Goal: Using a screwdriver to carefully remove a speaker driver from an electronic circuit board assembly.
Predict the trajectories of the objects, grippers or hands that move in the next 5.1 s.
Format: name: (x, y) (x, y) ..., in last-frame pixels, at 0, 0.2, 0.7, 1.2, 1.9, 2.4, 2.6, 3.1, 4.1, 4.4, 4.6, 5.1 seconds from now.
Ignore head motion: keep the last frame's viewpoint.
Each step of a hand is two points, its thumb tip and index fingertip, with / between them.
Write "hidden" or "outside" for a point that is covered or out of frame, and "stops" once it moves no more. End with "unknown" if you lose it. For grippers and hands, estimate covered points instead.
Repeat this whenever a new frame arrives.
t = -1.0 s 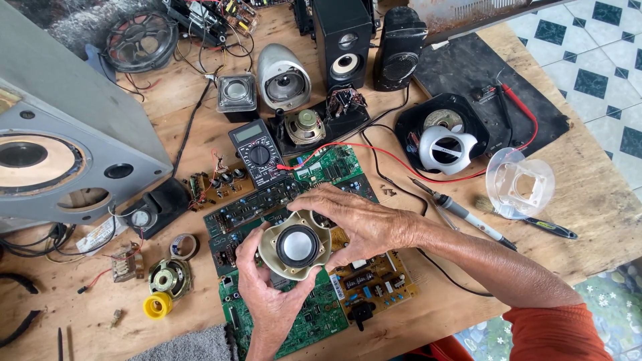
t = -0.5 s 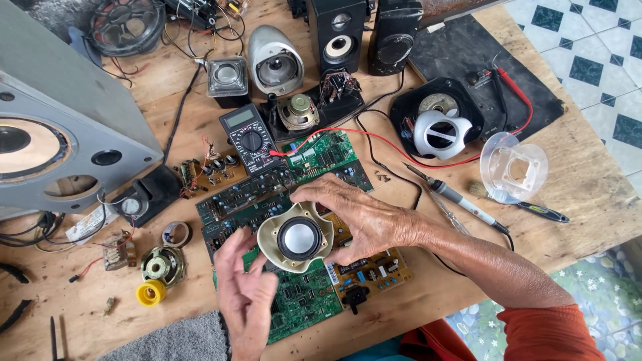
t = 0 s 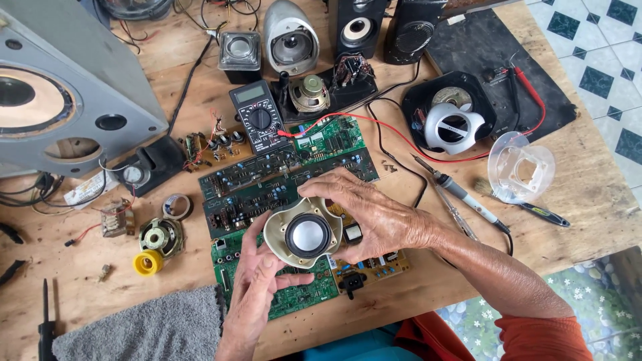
small speaker driver in beige plastic housing: (306, 235) (302, 240) (300, 235) (291, 227) (298, 232) (299, 233) (299, 235) (303, 234) (303, 228) (294, 231) (284, 220) (285, 221)
left hand: (270, 255)/(268, 214) (269, 257)/(272, 208) (280, 249)/(286, 211) (278, 240)/(278, 205) (291, 248)/(280, 206) (290, 248)/(282, 205) (294, 247)/(279, 208) (296, 246)/(282, 210) (280, 235)/(290, 212) (269, 236)/(290, 209) (258, 227)/(276, 195) (258, 229)/(277, 195)
right hand: (328, 251)/(304, 193) (324, 256)/(299, 199) (316, 261)/(297, 194) (320, 251)/(289, 183) (308, 250)/(292, 216) (310, 246)/(294, 215) (310, 251)/(294, 217) (313, 254)/(298, 216) (334, 248)/(307, 188) (398, 163)/(397, 155) (408, 161)/(410, 161) (397, 155)/(392, 163)

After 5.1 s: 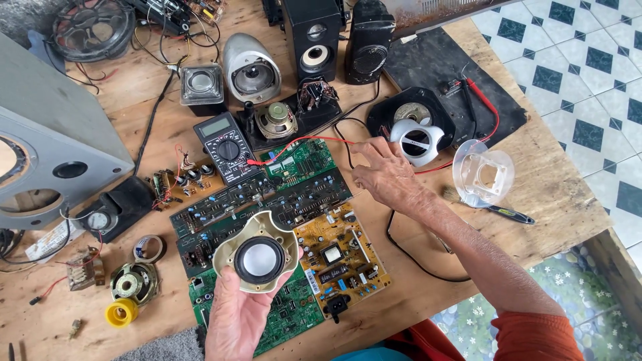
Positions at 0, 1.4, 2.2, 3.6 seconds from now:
small speaker driver in beige plastic housing: (258, 257) (297, 269) (299, 273) (220, 250)
left hand: (229, 270)/(249, 230) (277, 271)/(275, 248) (278, 267)/(282, 242) (185, 257)/(234, 215)
right hand: (367, 172)/(363, 180) (285, 247)/(290, 244) (271, 261)/(285, 254) (476, 166)/(488, 147)

